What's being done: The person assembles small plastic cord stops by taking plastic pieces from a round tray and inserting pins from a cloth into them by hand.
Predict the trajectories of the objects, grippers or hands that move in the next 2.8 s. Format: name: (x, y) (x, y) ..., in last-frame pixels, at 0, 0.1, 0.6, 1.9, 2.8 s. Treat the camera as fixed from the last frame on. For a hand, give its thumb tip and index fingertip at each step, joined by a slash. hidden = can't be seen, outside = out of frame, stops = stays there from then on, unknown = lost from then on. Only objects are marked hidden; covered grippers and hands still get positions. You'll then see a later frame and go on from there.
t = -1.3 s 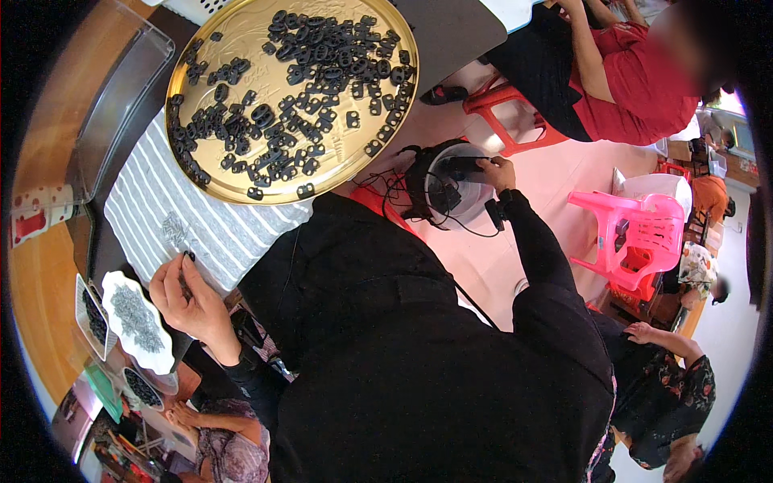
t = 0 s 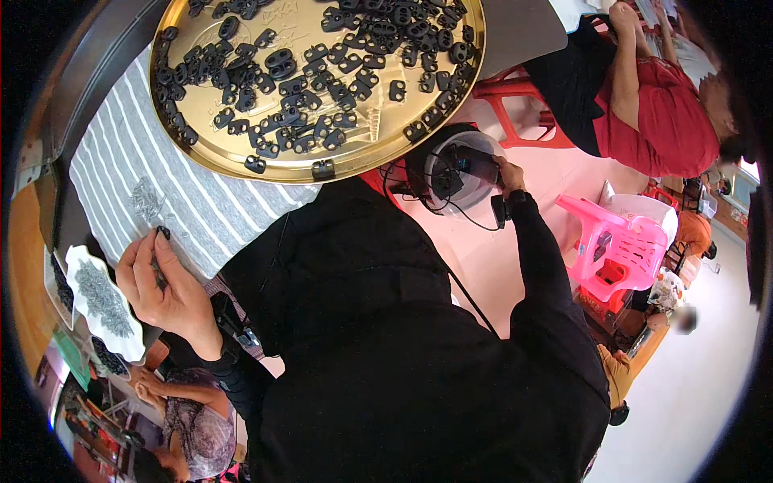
black smartphone: (478, 164) (478, 165) (474, 163) (463, 192) (463, 192)
left hand: (156, 236)/(149, 230) (158, 234)/(149, 230) (159, 237)/(150, 233) (172, 234)/(157, 221) (180, 229)/(166, 228)
right hand: (493, 157)/(492, 164) (494, 157)/(491, 164) (488, 169)/(495, 158) (510, 113)/(512, 103) (358, 77)/(351, 55)

